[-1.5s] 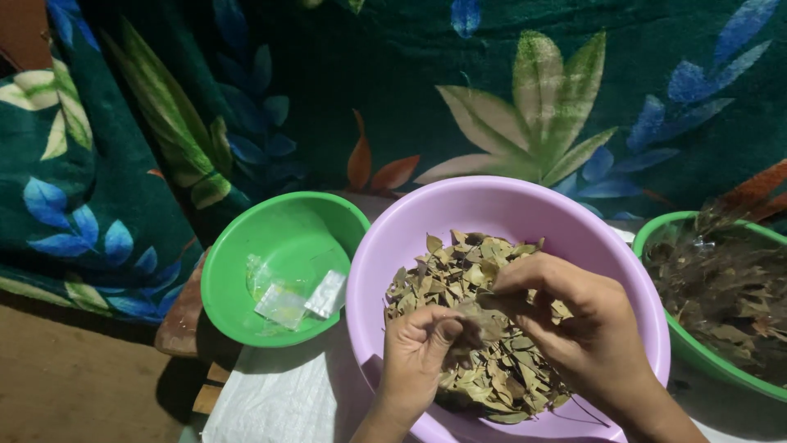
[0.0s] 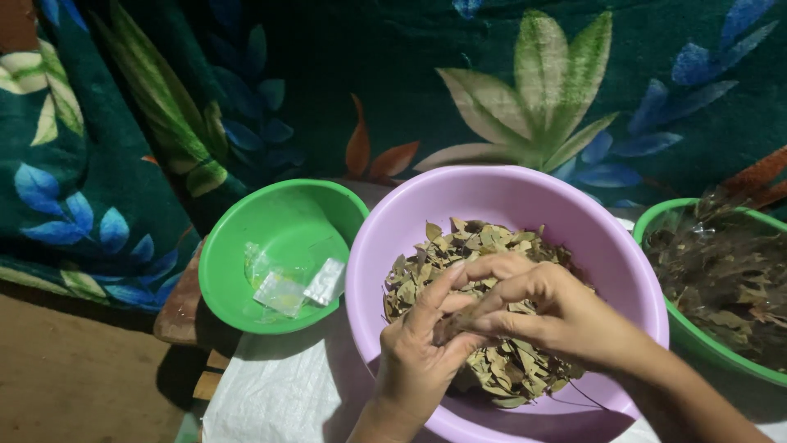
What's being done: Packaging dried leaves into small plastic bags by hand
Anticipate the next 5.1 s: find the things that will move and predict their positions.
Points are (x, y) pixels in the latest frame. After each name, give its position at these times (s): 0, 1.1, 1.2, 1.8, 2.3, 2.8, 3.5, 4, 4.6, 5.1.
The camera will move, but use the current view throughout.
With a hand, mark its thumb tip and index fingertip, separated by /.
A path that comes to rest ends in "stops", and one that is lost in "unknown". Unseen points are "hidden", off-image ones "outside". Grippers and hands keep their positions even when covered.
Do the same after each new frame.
small clear plastic bag of dried leaves: (460, 325) (466, 313) (465, 316) (460, 319) (569, 253) (656, 248) (651, 247) hidden hidden hidden
left hand: (490, 332)/(455, 269) (472, 315)/(476, 297) (458, 321)/(479, 310) (484, 337)/(475, 303) (467, 333)/(468, 325) (462, 332)/(461, 325) (467, 334)/(464, 324) (379, 303)/(373, 284) (299, 298)/(291, 284) (337, 270)/(316, 262)
right hand: (477, 326)/(461, 327) (488, 308)/(480, 303) (481, 308)/(482, 306) (468, 306)/(472, 308) (588, 261)/(580, 251) (663, 230)/(654, 227) (663, 225)/(650, 225) (670, 211)/(643, 195) (488, 257)/(488, 255) (523, 335)/(522, 329)

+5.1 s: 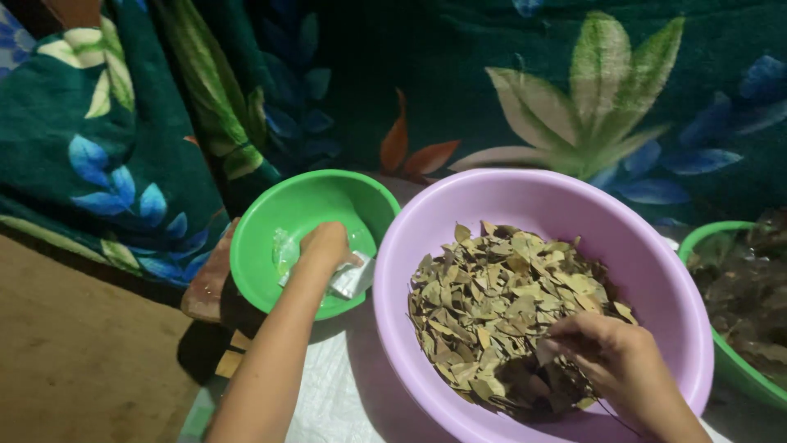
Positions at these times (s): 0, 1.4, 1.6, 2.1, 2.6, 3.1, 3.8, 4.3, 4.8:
small empty clear plastic bag: hidden hidden hidden (309, 237) (492, 317) (499, 318) (513, 350) (510, 331) (512, 329)
left hand: (361, 265)/(341, 256) (357, 257)/(355, 240) (359, 277)/(335, 254) (315, 212)/(330, 212) (479, 302)/(459, 299) (484, 303)/(480, 298) (509, 354)/(523, 346) (508, 343)/(492, 331) (506, 347)/(485, 320)
right hand: (550, 350)/(550, 345) (556, 334)/(552, 316) (549, 345)/(541, 339) (544, 351)/(542, 337) (522, 345)/(528, 346) (517, 343)/(521, 345) (533, 357)/(527, 342) (541, 317)/(543, 317) (538, 329)/(539, 323)

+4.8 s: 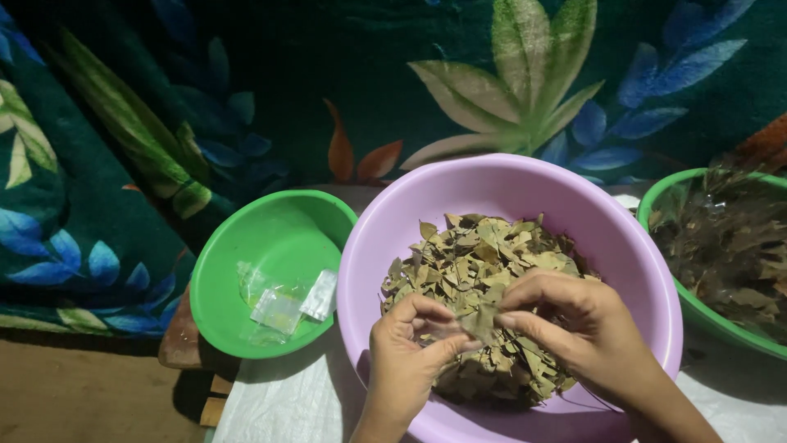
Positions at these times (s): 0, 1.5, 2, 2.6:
small empty clear plastic bag: (477, 325) (468, 333) (456, 348) (461, 342)
left hand: (478, 342)/(451, 319) (431, 331)/(456, 348) (432, 335)/(454, 346) (468, 340)/(467, 325)
right hand: (499, 323)/(500, 316) (507, 327)/(504, 320) (488, 341)/(476, 339) (472, 340)/(478, 332)

